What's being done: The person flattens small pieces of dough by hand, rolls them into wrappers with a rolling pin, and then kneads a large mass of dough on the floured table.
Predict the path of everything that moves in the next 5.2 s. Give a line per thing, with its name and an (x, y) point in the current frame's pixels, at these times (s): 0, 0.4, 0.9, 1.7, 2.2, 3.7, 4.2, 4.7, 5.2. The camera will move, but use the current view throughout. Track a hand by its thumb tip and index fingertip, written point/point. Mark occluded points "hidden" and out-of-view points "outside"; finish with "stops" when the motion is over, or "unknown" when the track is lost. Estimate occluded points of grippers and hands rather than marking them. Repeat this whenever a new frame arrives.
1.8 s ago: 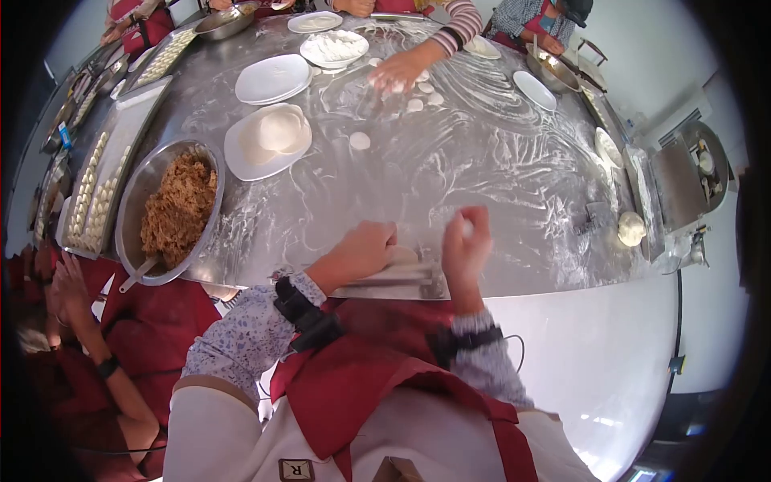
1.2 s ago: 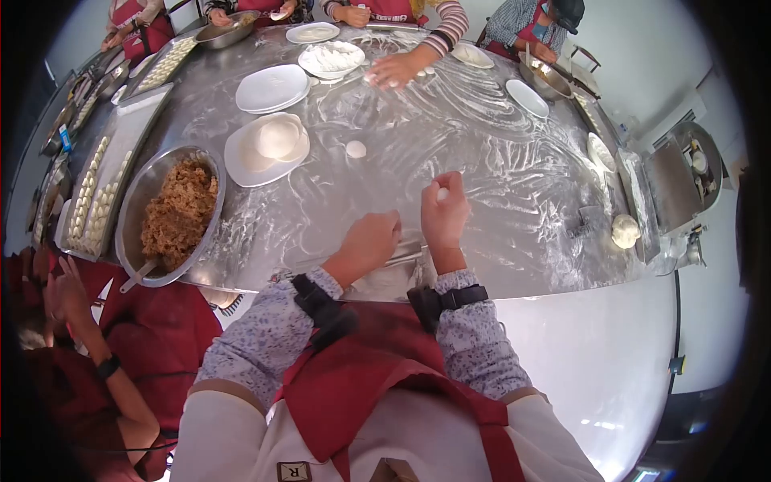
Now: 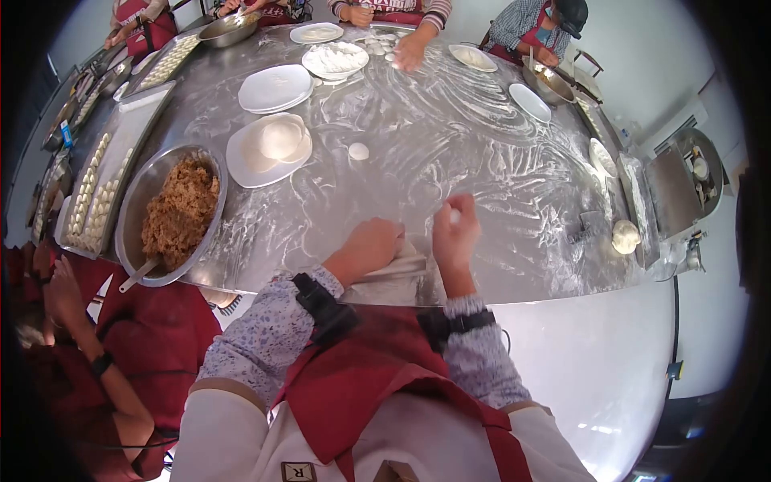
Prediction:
steel rolling pin with white handle: (392, 272) (405, 262) (405, 263) (385, 280) (382, 283) (364, 281) stops
small round dough piece: (358, 152) (358, 152) (358, 152) (358, 152) (358, 152) (358, 152) (358, 152) (358, 152) (428, 49)
small round dough piece: hidden hidden hidden hidden hidden (327, 72) (367, 89) (410, 110) (412, 52)
thin round dough wrapper: (404, 251) (407, 249) (408, 250) (399, 257) (405, 260) (276, 136) stops
left hand: (399, 239)/(397, 235) (405, 238)/(403, 233) (408, 240)/(405, 233) (393, 245)/(391, 242) (401, 252)/(399, 248) (361, 106)/(355, 94) (334, 97)/(329, 84) (386, 117)/(390, 100) (408, 86)/(414, 80)
right hand: (445, 205)/(449, 201) (439, 193)/(441, 189) (440, 194)/(444, 192) (452, 219)/(455, 215) (451, 222)/(453, 220) (473, 261)/(473, 258) (474, 257)/(475, 253) stops

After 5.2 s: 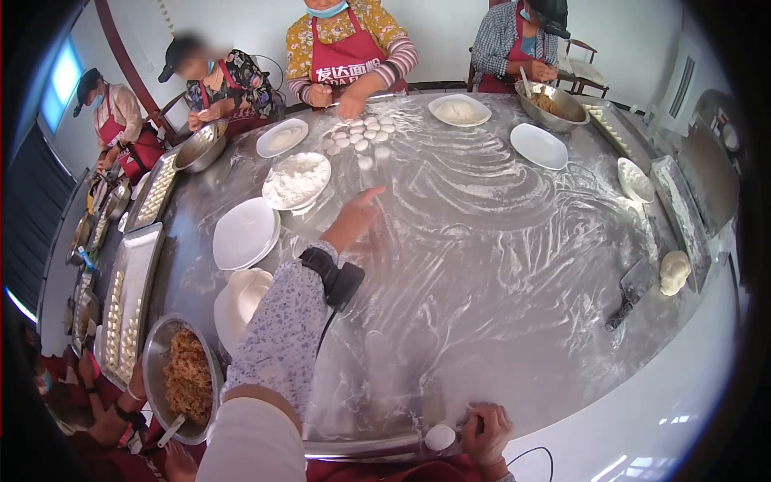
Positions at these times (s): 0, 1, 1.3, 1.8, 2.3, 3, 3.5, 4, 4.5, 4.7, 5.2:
steel rolling pin with white handle: (359, 449) (365, 446) (303, 412) (271, 411) (306, 423) (359, 408) (373, 410) (360, 412) (352, 416) (353, 415) (345, 408)
left hand: (376, 205)/(383, 191) (358, 455)/(356, 438) (304, 430)/(284, 410) (290, 431)/(265, 407) (312, 437)/(295, 413) (354, 422)/(345, 400) (360, 422)/(354, 400) (354, 421)/(347, 401) (351, 424)/(345, 404) (352, 425)/(346, 404) (349, 416)/(340, 391)
right hand: (477, 415)/(475, 413) outside/(390, 481) outside/(320, 473) (321, 481)/(294, 462) (413, 476)/(394, 455) (624, 370)/(644, 355) (527, 341)/(548, 314) (568, 383)/(594, 363) (417, 409)/(421, 374) (472, 401)/(469, 372) (566, 374)/(582, 351)

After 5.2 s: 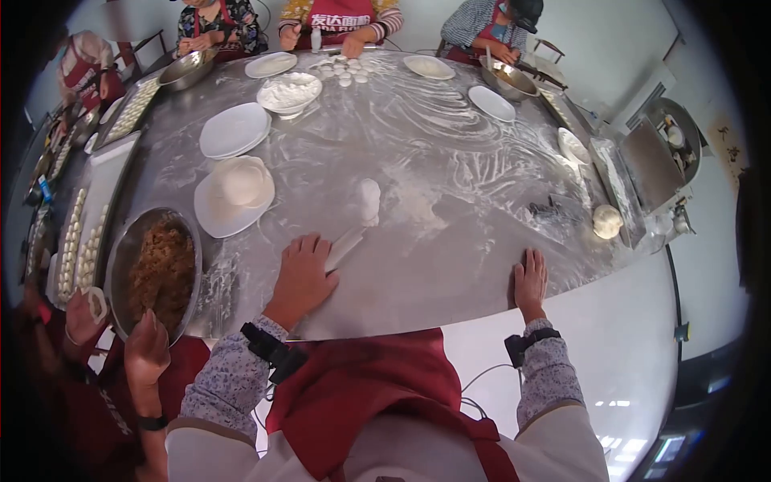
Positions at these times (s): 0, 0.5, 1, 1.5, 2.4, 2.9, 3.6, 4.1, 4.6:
steel rolling pin with white handle: (339, 252) (345, 240) (345, 241) (351, 237) (359, 283) stops
cleaver with black handle: (557, 211) (557, 211) (557, 211) (557, 211) (557, 211) (562, 206) (516, 166) stops
left hand: (334, 275)/(327, 248) (336, 269)/(330, 234) (340, 273)/(325, 236) (346, 271)/(330, 234) (480, 281)/(476, 274) (570, 212)/(574, 197) (528, 179)/(524, 161) (598, 196)/(593, 187) (580, 177)/(579, 167)
right hand: (517, 268)/(528, 250) (510, 261)/(516, 235) (506, 258)/(505, 231) (506, 260)/(505, 233) (562, 286)/(563, 272) (622, 221)/(624, 196) (608, 212)/(602, 196) (608, 216)/(601, 200) (610, 222)/(603, 203)

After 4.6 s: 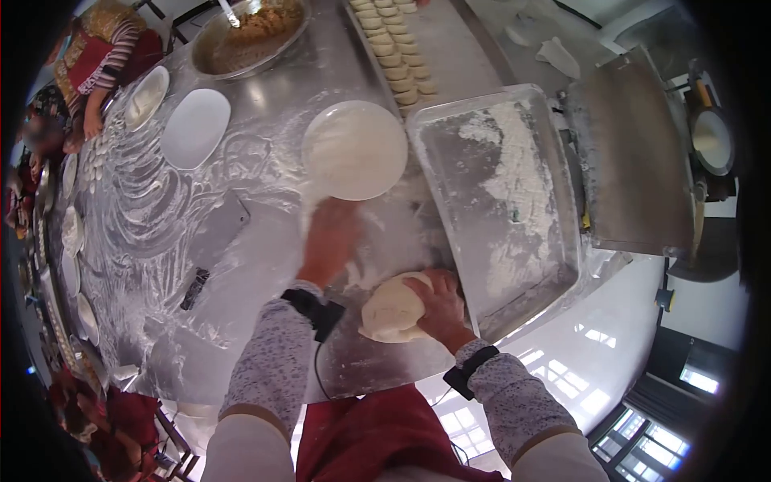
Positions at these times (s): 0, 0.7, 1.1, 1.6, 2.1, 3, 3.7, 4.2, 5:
large mass of dough: (399, 307) (381, 306) (381, 306) (381, 306) (381, 306) (402, 332) (347, 340) (352, 307) (372, 418)
left hand: (355, 228)/(358, 203) (274, 175)/(263, 156) (280, 170)/(273, 151) (310, 216)/(317, 204) (301, 215)/(312, 197) (409, 345)/(395, 303) (361, 367)/(355, 340) (354, 295)/(348, 283) (370, 394)/(365, 383)
right hand: (421, 314)/(407, 282) (407, 238)/(414, 202) (389, 187)/(404, 162) (327, 233)/(327, 212) (319, 228)/(322, 204) (414, 340)/(412, 294) (385, 344)/(375, 316) (361, 297)/(359, 277) (375, 370)/(370, 355)

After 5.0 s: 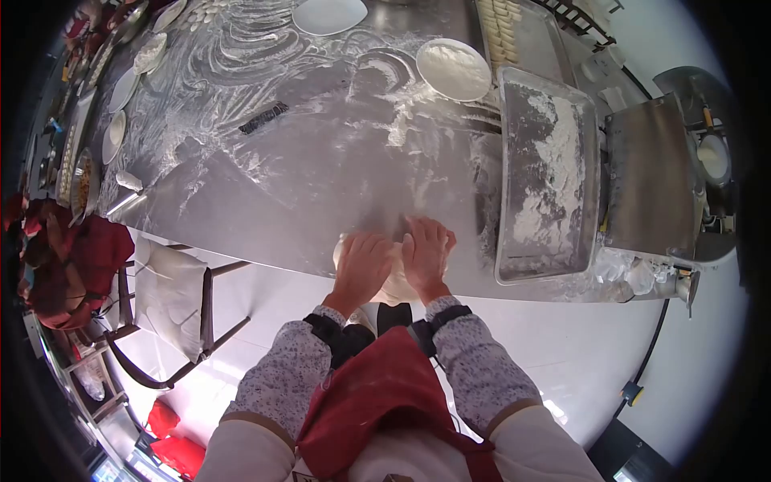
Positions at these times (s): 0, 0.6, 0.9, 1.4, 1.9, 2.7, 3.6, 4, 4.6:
large mass of dough: (393, 270) (386, 252) (363, 196) (366, 163) (364, 135) (367, 190) (372, 180) (376, 174) (374, 155)
left hand: (392, 258)/(393, 243) (383, 219)/(377, 220) (363, 193)/(360, 190) (360, 171)/(360, 149) (356, 122)/(353, 124) (363, 176)/(358, 174) (311, 155)/(320, 165) (369, 163)/(365, 147) (358, 118)/(356, 120)
right hand: (409, 234)/(411, 217) (401, 229)/(402, 219) (389, 227)/(388, 195) (375, 174)/(381, 153) (376, 126)/(379, 124) (374, 188)/(381, 178) (431, 178)/(421, 179) (376, 164)/(380, 145) (379, 127)/(379, 128)

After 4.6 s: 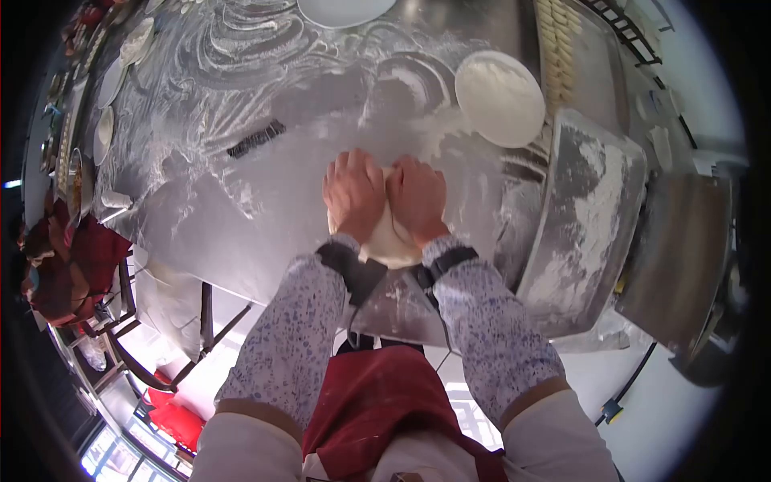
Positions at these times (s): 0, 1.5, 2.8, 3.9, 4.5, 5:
large mass of dough: (387, 227) (393, 299) (399, 261) (392, 280) (392, 310) (410, 303)
left hand: (371, 162)/(369, 161) (384, 315)/(393, 277) (391, 261)/(408, 237) (386, 291)/(393, 255) (387, 330)/(406, 299) (397, 317)/(411, 276)
right hand: (398, 173)/(398, 171) (403, 309)/(409, 274) (415, 276)/(422, 238) (403, 293)/(411, 259) (403, 328)/(422, 301) (523, 252)/(550, 230)

